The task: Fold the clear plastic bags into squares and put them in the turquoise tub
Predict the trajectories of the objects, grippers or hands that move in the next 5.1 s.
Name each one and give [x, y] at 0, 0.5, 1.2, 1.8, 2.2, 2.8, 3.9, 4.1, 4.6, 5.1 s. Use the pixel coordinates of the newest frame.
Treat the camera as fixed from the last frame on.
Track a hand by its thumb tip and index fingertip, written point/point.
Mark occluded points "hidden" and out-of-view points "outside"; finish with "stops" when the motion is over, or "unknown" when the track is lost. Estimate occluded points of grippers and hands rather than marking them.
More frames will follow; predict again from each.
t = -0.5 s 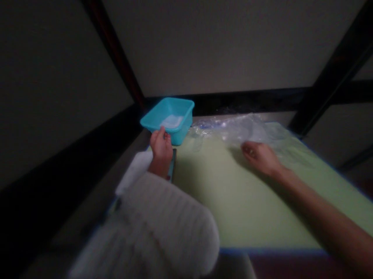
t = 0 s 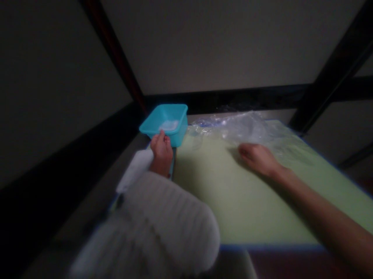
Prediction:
clear plastic bag: [207, 137] [207, 137] [216, 153] [212, 163] [216, 157] [218, 167] [240, 186] [236, 186] [235, 188] [234, 188]
right hand: [243, 155]/[242, 157] [241, 157]/[242, 160] [237, 160]/[234, 159] [225, 170]/[226, 174] [235, 151]/[241, 153] [244, 143]/[233, 143] [255, 167]/[246, 150] [259, 145]/[254, 140] [225, 166]/[224, 150] [223, 171]/[215, 167]

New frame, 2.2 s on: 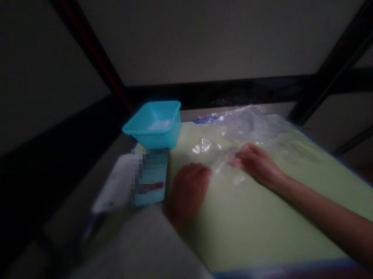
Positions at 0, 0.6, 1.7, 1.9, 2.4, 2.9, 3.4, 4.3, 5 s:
clear plastic bag: [217, 159] [221, 171] [245, 190] [243, 192] [242, 194] [240, 195] [241, 197] [236, 192] [235, 191]
left hand: [207, 176]/[210, 178] [218, 171]/[225, 179] [241, 228]/[247, 197] [240, 232]/[248, 199] [242, 236]/[249, 201] [244, 236]/[250, 203] [237, 201]/[237, 180] [201, 170]/[204, 157] [212, 174]/[219, 162]
right hand: [239, 150]/[244, 153] [250, 142]/[235, 141] [259, 167]/[247, 148] [264, 143]/[257, 137] [227, 167]/[225, 149] [225, 174]/[215, 169] [225, 162]/[218, 153] [225, 224]/[206, 189] [250, 188]/[254, 191]

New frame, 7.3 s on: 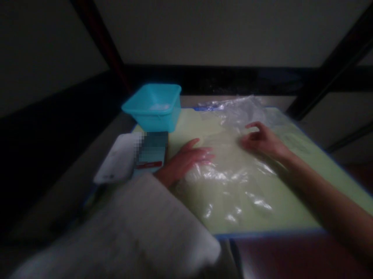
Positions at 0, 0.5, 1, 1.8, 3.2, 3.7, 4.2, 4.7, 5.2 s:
left hand: [203, 153]/[200, 140] [217, 167]/[223, 154] [212, 163]/[209, 148] [210, 165]/[205, 150] [210, 169]/[197, 147] [208, 160]/[196, 140] [245, 240]/[258, 204] [241, 261]/[258, 219] [241, 267]/[261, 223]
right hand: [243, 142]/[248, 129] [222, 167]/[213, 149] [217, 162]/[220, 143] [223, 163]/[218, 150] [227, 152]/[227, 138] [235, 148]/[238, 136] [235, 146]/[238, 135] [234, 146]/[237, 135] [220, 174]/[208, 155]

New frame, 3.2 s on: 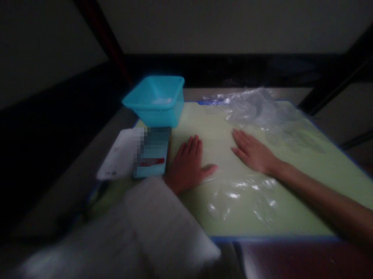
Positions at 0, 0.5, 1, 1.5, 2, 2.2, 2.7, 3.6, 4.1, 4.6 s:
clear plastic bag: [230, 174] [232, 173] [228, 170] [228, 169] [229, 169] [228, 169] [227, 169] [230, 167] [230, 168] [226, 163]
left hand: [214, 167]/[201, 143] [212, 157]/[199, 136] [250, 243]/[265, 206] [245, 265]/[264, 222] [245, 271]/[268, 226] [245, 272]/[267, 226] [246, 271]/[268, 227] [245, 258]/[266, 216] [210, 161]/[215, 139] [203, 153]/[207, 134]
right hand: [232, 149]/[233, 134] [240, 145]/[244, 132] [241, 143]/[244, 131] [240, 143]/[243, 131] [225, 172]/[212, 153] [224, 176]/[211, 158] [240, 154]/[231, 137] [256, 139]/[248, 126] [255, 145]/[244, 139] [253, 148]/[241, 142]

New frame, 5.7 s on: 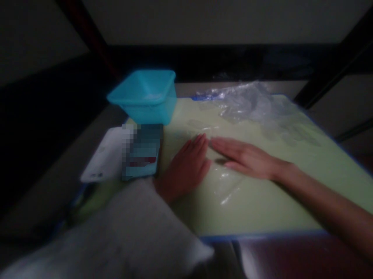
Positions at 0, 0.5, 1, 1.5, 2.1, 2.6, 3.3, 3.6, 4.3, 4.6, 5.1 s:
clear plastic bag: [219, 159] [219, 159] [221, 158] [220, 158] [222, 158] [219, 157] [217, 155] [218, 152] [219, 149] stops
left hand: [209, 162]/[210, 143] [207, 165]/[205, 144] [210, 166]/[211, 144] [225, 200]/[234, 171] [228, 202]/[238, 176] [220, 164]/[225, 158] [224, 177]/[224, 171] [223, 176]/[223, 178] [207, 154]/[213, 145] [224, 176]/[230, 171] [224, 179]/[232, 162]
right hand: [225, 167]/[211, 146] [231, 175]/[219, 147] [271, 170]/[262, 144] [257, 200]/[242, 164] [274, 189]/[259, 178] [240, 188]/[230, 187] [240, 188]/[245, 195] [237, 179]/[238, 181] [244, 158]/[236, 147] [249, 156]/[239, 144] [242, 155]/[239, 156]

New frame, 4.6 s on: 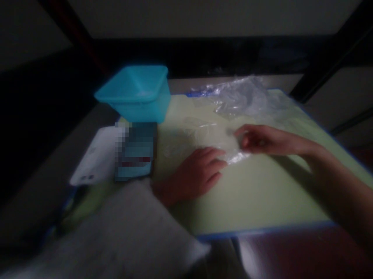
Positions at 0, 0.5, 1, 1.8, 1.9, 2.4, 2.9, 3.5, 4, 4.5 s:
clear plastic bag: [216, 145] [216, 145] [216, 144] [217, 144] [217, 144] [219, 145] [220, 150] [213, 152] [209, 149] [209, 148]
left hand: [221, 173]/[227, 168] [221, 176]/[228, 159] [222, 183]/[229, 161] [224, 190]/[230, 165] [224, 190]/[230, 165] [223, 191]/[231, 166] [225, 206]/[234, 175] [224, 190]/[226, 174] [226, 186]/[225, 173] [223, 179]/[222, 170]
right hand: [246, 152]/[236, 141] [239, 151]/[236, 152] [255, 156]/[257, 160] [256, 142]/[259, 146] [257, 145]/[259, 149] [258, 150]/[262, 154] [264, 161]/[268, 164] [223, 125]/[224, 127] [204, 126]/[207, 128] [203, 129]/[203, 129]

